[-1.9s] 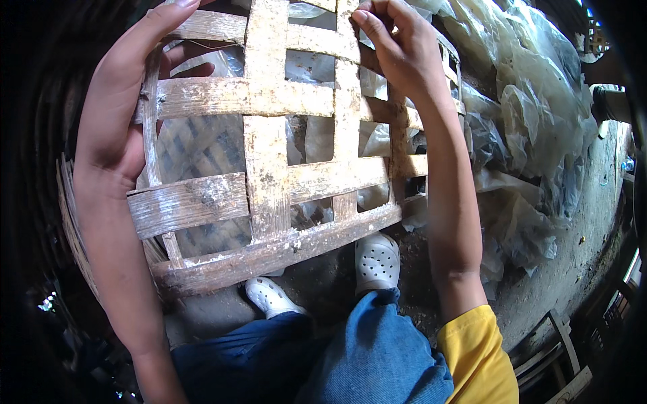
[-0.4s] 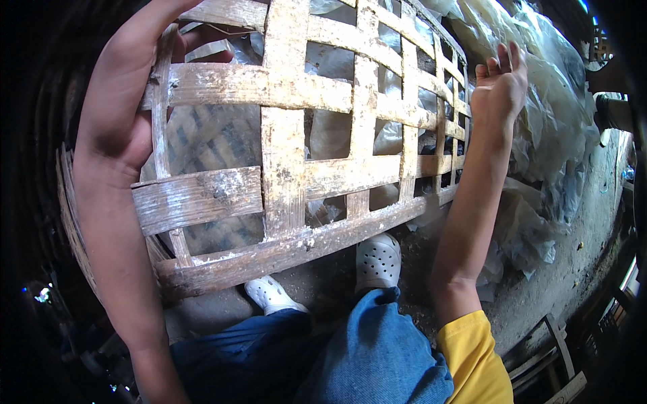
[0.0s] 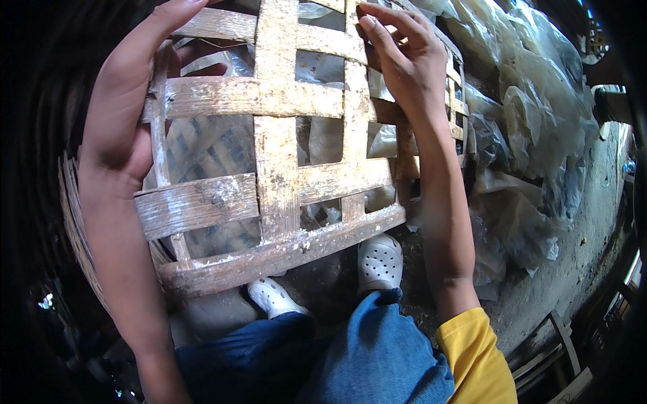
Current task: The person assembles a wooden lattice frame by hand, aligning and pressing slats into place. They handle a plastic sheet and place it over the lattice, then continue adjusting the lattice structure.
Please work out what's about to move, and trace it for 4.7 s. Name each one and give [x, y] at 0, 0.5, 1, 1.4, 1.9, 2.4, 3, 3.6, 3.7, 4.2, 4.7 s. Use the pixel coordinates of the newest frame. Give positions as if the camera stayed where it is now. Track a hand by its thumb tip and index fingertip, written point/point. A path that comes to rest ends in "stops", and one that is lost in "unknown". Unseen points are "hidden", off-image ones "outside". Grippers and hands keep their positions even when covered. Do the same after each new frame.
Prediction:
weathered woven bamboo lattice tray: [332, 104] [333, 106] [335, 106] [331, 105] [338, 105] [337, 109] [356, 105] [339, 108] [336, 109] [338, 110] [342, 79]
left hand: [187, 0]/[229, 2] [178, 2]/[227, 0] [185, 1]/[232, 0] outside outside [186, 1]/[234, 1] outside outside [189, 0]/outside [200, 10]/[237, 11] outside
right hand: [366, 23]/[361, 12] [365, 21]/[364, 23] [365, 18]/[378, 23] [390, 11]/[391, 16] [369, 23]/[367, 15] [363, 23]/[365, 17] [189, 185]/[224, 30] [447, 104]/[453, 84] [422, 104]/[433, 72] [389, 124]/[396, 61] [430, 139]/[415, 55]

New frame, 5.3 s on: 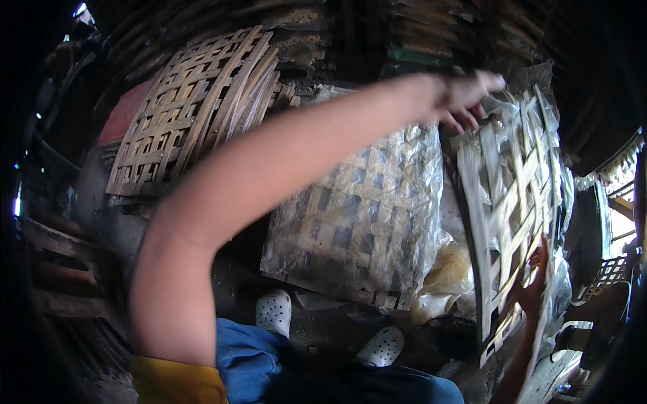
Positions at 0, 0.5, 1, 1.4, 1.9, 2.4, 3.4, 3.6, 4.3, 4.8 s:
weathered woven bamboo lattice tray: [511, 207] [409, 160] [351, 179] [347, 182] [339, 192] [337, 189] [351, 187] stops
translucent plastic sheet: hidden hidden hidden hidden [443, 268] [437, 281] [530, 222] [533, 216] [508, 257] [512, 254]
left hand: [501, 86]/[478, 99] [312, 48]/[325, 68] [310, 110]/[297, 101] [302, 119]/[292, 116] [298, 122]/[284, 114] [296, 123]/[278, 113] [370, 115]/[365, 80] [432, 171]/[426, 120] [508, 227]/[507, 215] [520, 209]/[516, 202]
right hand: [515, 266]/[537, 234] [394, 151]/[438, 122] [324, 185]/[365, 172] [315, 188]/[353, 174] [391, 205]/[398, 184] [451, 287]/[464, 264] [587, 216]/[592, 212] [581, 208]/[587, 205] [535, 238]/[539, 232] [511, 291]/[516, 292]

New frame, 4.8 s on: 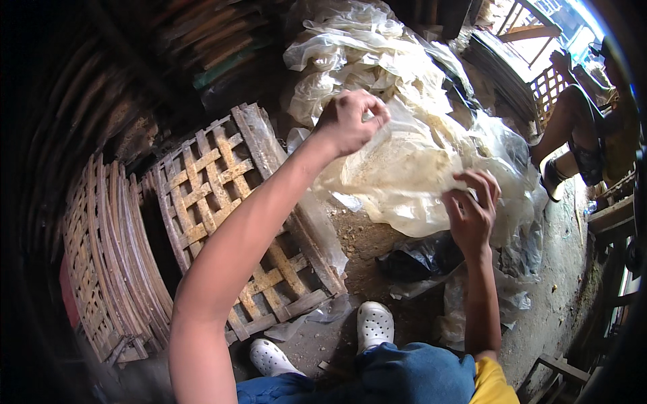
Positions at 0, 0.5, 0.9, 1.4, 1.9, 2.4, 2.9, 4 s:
translucent plastic sheet: [404, 172] [438, 195] [540, 229] [307, 30] [47, 273] [165, 229] [137, 167] [187, 187]
left hand: [387, 119]/[380, 115] [352, 90]/[349, 93] [354, 91]/[332, 88] outside [66, 159]/[60, 154] [203, 247]/[204, 236] [113, 137]/[112, 133] [189, 270]/[186, 268]
right hand: [446, 199]/[450, 197] [540, 289]/[542, 284] [619, 217]/[624, 210] unknown

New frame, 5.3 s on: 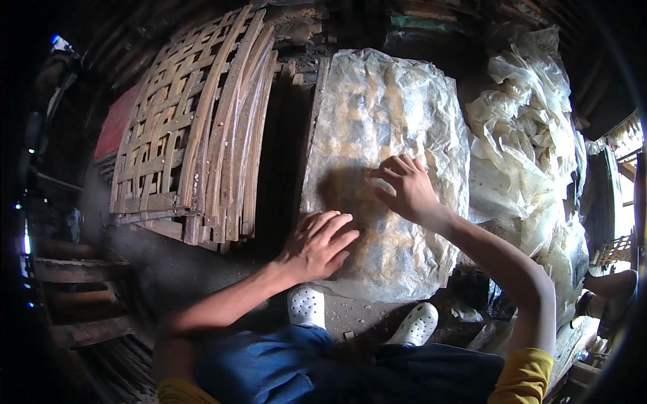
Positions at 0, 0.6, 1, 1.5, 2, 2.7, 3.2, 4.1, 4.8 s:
left hand: [342, 252]/[353, 233] [342, 259]/[354, 239] [341, 257]/[352, 238] [341, 256]/[352, 238] [342, 255]/[352, 237] [347, 231]/[352, 202] [352, 211]/[348, 172] [299, 189]/[296, 191] [300, 185]/[292, 176]
right hand: [378, 192]/[374, 179] [408, 158]/[406, 151] [390, 188]/[387, 180] [380, 178]/[381, 173] [403, 164]/[403, 160] [518, 155]/[529, 142] [411, 203]/[410, 163] [456, 153]/[457, 150] [463, 145]/[466, 144]

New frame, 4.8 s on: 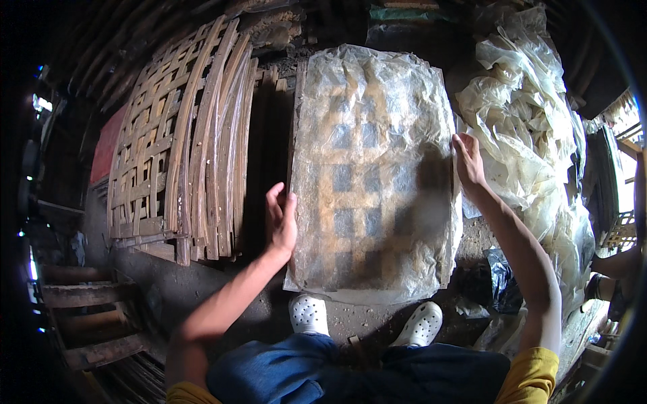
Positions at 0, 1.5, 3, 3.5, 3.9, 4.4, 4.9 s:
tan woven bamboo lattice tray: [160, 129] [160, 129] [148, 134] [132, 109] [117, 27] hidden [584, 201]
left hand: [288, 194]/[281, 185] [289, 136]/[291, 139] [170, 229]/[148, 210] [106, 185]/[110, 156] unknown
right hand: [455, 137]/[459, 134] [467, 136]/[446, 139] [454, 183]/[450, 183] [459, 174]/[455, 176] [483, 144]/[477, 144] [551, 220]/[559, 209] [532, 300]/[531, 293]

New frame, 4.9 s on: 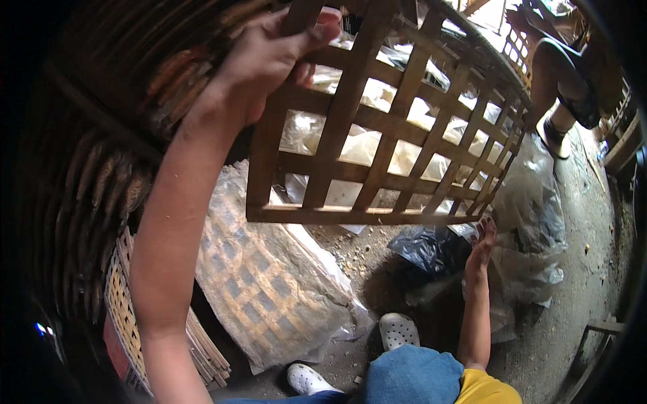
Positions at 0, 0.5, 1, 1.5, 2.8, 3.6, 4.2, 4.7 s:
tan woven bamboo lattice tray: [404, 126] [376, 189] [360, 212] [356, 234] stops
left hand: [340, 34]/[336, 26] [309, 125]/[316, 132] [274, 178]/[280, 164] [268, 194]/[272, 177] unknown
right hand: [488, 224]/[486, 217] [449, 236]/[457, 226] [413, 261]/[419, 262] [407, 252]/[411, 244] [409, 255]/[410, 249] [417, 245]/[418, 244] [450, 243]/[444, 238] [460, 237]/[453, 235]

